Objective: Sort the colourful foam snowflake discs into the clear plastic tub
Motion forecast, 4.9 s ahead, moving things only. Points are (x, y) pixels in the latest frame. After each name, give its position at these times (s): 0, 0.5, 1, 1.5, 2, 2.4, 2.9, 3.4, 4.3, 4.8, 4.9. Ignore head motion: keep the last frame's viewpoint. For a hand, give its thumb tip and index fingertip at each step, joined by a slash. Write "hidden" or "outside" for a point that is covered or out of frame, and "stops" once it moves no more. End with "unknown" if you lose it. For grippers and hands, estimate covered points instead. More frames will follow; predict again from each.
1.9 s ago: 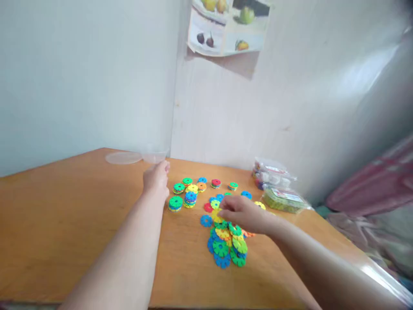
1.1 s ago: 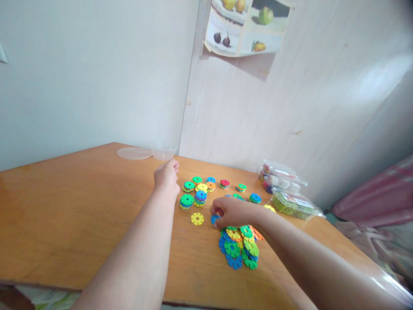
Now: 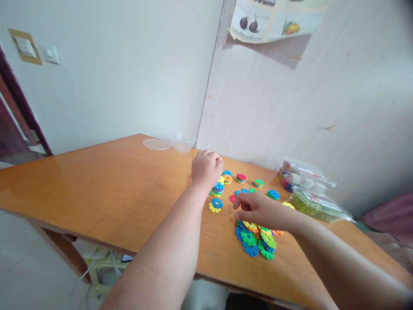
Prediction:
green snowflake disc: hidden hidden (245, 210) (233, 200) (219, 204) (218, 205) (215, 204) (215, 206) (215, 206) hidden hidden
lime green snowflake disc: (241, 197) (241, 197) (241, 197) (241, 197) (241, 197) (241, 197) (241, 197) (241, 197) (219, 202) (216, 204) (216, 204)
left hand: (219, 160)/(219, 163) (209, 155)/(210, 159) (204, 154)/(203, 158) (199, 155)/(199, 157) stops
right hand: (238, 217)/(238, 212) (250, 232)/(242, 216) (253, 219)/(241, 208) (233, 210)/(234, 199) (216, 214)/(221, 204) (223, 216)/(225, 208) (216, 214)/(216, 204) (249, 198)/(246, 192) (221, 209)/(221, 198) (252, 226)/(240, 211) (253, 228)/(241, 214)

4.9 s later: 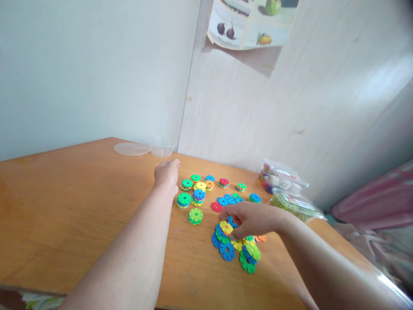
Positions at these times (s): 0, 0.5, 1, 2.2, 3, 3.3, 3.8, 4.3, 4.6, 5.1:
yellow snowflake disc: (226, 227) (203, 214) (195, 215) (195, 215) hidden hidden hidden hidden hidden hidden
orange snowflake disc: hidden hidden hidden (216, 216) (195, 216) (195, 216) (195, 216) hidden hidden hidden
blue snowflake disc: hidden hidden hidden hidden (220, 229) (221, 227) (223, 224) (196, 214) stops
right hand: (235, 240)/(223, 224) (208, 224)/(207, 208) (195, 227)/(201, 209) (221, 230)/(216, 212) (225, 245)/(220, 224) (226, 232)/(220, 221) (229, 236)/(223, 223) (195, 224)/(198, 208) (198, 222)/(199, 211) (222, 229)/(213, 216)

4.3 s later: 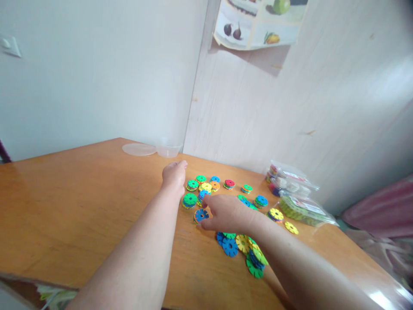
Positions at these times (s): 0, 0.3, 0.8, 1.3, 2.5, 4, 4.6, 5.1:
green snowflake disc: (227, 233) (227, 233) (227, 233) (227, 228) (202, 214) hidden hidden hidden
blue snowflake disc: (230, 247) (230, 247) (230, 247) (230, 247) (228, 246) (203, 215) hidden hidden
blue snowflake disc: hidden hidden (221, 238) (221, 238) (221, 238) (220, 234) (202, 213) (203, 213)
right hand: (201, 225)/(204, 209) (204, 223)/(205, 212) (228, 231)/(218, 218) (234, 240)/(226, 225) (234, 255)/(228, 238) (225, 244)/(222, 229) (205, 219)/(208, 208) (234, 206)/(230, 200)

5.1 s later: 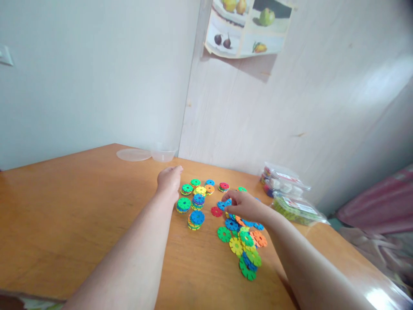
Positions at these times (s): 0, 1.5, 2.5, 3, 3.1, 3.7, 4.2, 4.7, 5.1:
blue snowflake disc: hidden hidden (223, 204) (217, 202) (216, 202) (213, 202) stops
right hand: (229, 208)/(225, 203) (218, 206)/(218, 196) (226, 202)/(228, 205) (224, 200)/(223, 200) (224, 205)/(224, 205) (224, 207)/(223, 210) (215, 216)/(220, 211) (219, 207)/(219, 202) (243, 203)/(240, 201)

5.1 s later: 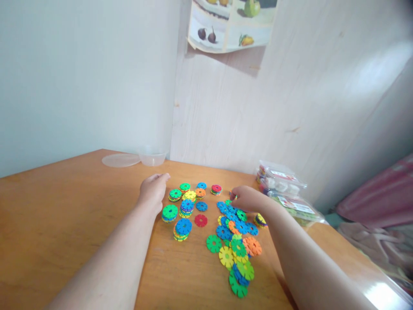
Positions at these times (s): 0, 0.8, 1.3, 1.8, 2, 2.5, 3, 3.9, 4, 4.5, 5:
blue snowflake disc: hidden hidden (208, 215) (202, 221) (202, 221) (202, 221) hidden hidden hidden hidden hidden
blue snowflake disc: hidden hidden hidden hidden (222, 210) (215, 208) (202, 220) stops
blue snowflake disc: hidden hidden hidden hidden hidden hidden (221, 206) (202, 206) stops
right hand: (236, 207)/(233, 204) (235, 212)/(235, 206) (212, 210)/(215, 214) (224, 204)/(223, 204) (224, 210)/(229, 208) (218, 205)/(222, 210) (221, 202)/(221, 204) (207, 202)/(209, 196) (214, 198)/(213, 196) (237, 227)/(234, 216) (232, 224)/(233, 217)

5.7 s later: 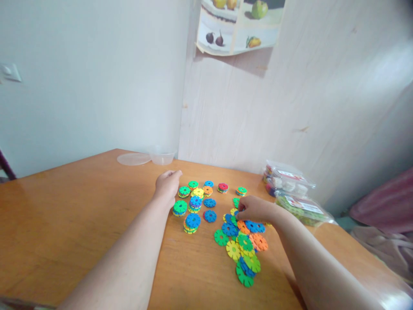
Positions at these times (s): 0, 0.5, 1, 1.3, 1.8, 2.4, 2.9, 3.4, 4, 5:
blue snowflake disc: (237, 214) (223, 207) (210, 215) (210, 215) (210, 215) hidden hidden hidden hidden hidden
green snowflake disc: hidden hidden hidden (233, 217) (217, 212) (211, 214) (211, 214) (211, 214) hidden hidden
blue snowflake disc: hidden hidden hidden (228, 218) (228, 218) (226, 216) (211, 202) stops
yellow snowflake disc: hidden hidden hidden hidden hidden hidden (228, 217) (227, 214) (212, 213) hidden
blue snowflake disc: hidden hidden hidden hidden hidden (224, 231) (224, 231) (224, 231) (224, 231) (211, 215)
right hand: (240, 218)/(244, 216) (225, 203)/(227, 206) (229, 213)/(228, 210) (235, 227)/(236, 217) (220, 208)/(223, 210) (230, 225)/(229, 215) (218, 202)/(218, 203) (230, 223)/(230, 213) (216, 211)/(218, 209) (217, 213)/(220, 214)

